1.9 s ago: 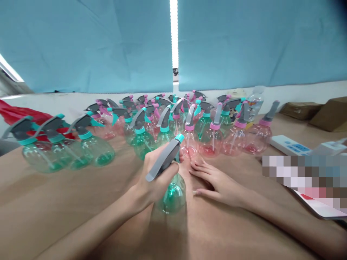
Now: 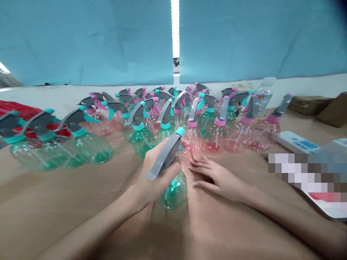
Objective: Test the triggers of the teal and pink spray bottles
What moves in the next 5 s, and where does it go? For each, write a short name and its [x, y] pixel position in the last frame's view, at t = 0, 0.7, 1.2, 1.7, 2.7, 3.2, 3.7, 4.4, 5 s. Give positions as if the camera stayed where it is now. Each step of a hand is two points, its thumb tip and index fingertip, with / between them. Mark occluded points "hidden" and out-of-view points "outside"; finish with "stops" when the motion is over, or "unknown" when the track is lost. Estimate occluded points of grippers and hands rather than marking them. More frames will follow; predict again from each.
left hand: [180, 158]/[180, 157] [179, 158]/[177, 160] [175, 161]/[179, 161] [180, 157]/[185, 145] [182, 163]/[186, 141] [182, 166]/[187, 142] [181, 166]/[184, 149] [182, 164]/[178, 157] [183, 163]/[188, 138]

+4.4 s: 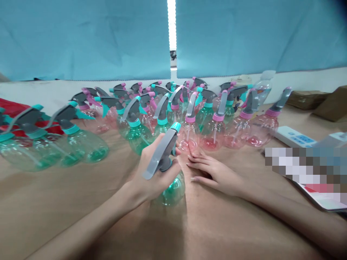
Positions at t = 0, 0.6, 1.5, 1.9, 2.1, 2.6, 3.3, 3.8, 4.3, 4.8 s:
left hand: [179, 161]/[174, 154] [180, 160]/[185, 134] [177, 162]/[184, 142] [178, 162]/[184, 142] [178, 162]/[184, 143] [176, 166]/[182, 150] [175, 161]/[171, 158] [179, 159]/[182, 144] [179, 158]/[183, 139] [179, 160]/[183, 140]

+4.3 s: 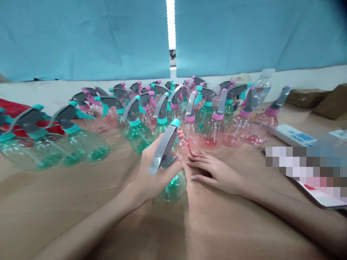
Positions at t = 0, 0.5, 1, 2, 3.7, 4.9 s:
teal spray bottle with grey trigger head: [171, 168] [171, 168] [171, 169] [172, 168] hidden [110, 139]
left hand: [179, 157]/[183, 138] [179, 158]/[182, 139] [177, 162]/[185, 141] [184, 154]/[184, 130] unknown
right hand: [193, 179]/[185, 165] [193, 179]/[186, 165] [193, 179]/[186, 165] [193, 179]/[185, 165] [142, 153]/[143, 139] [127, 133]/[137, 132]

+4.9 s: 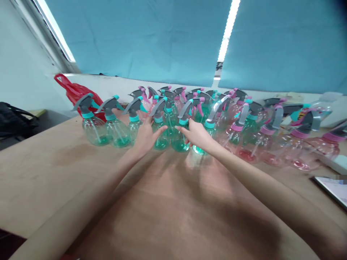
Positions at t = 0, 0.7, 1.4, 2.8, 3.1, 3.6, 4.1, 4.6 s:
teal spray bottle with grey trigger head: [182, 131] [184, 137] [241, 189] [237, 167] [235, 165] [231, 161] stops
left hand: [167, 127]/[159, 116] [170, 151]/[159, 132] [271, 172]/[252, 155] [244, 153]/[252, 147] [243, 154]/[250, 148] [239, 149]/[244, 140] [237, 150]/[243, 144] [240, 152]/[247, 137]
right hand: [176, 127]/[182, 128] [177, 136]/[184, 133] [230, 198]/[229, 179] [239, 180]/[229, 169] stops

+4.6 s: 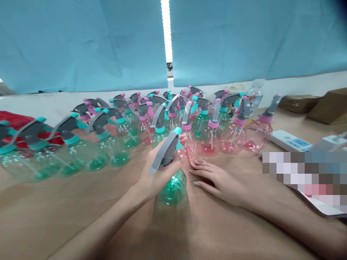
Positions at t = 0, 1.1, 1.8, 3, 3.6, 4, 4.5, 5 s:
left hand: [180, 160]/[186, 141] [176, 156]/[180, 148] [179, 155]/[181, 138] [177, 157]/[181, 136] [175, 158]/[181, 149] [176, 160]/[178, 153] [176, 161]/[180, 136] [175, 160]/[180, 140]

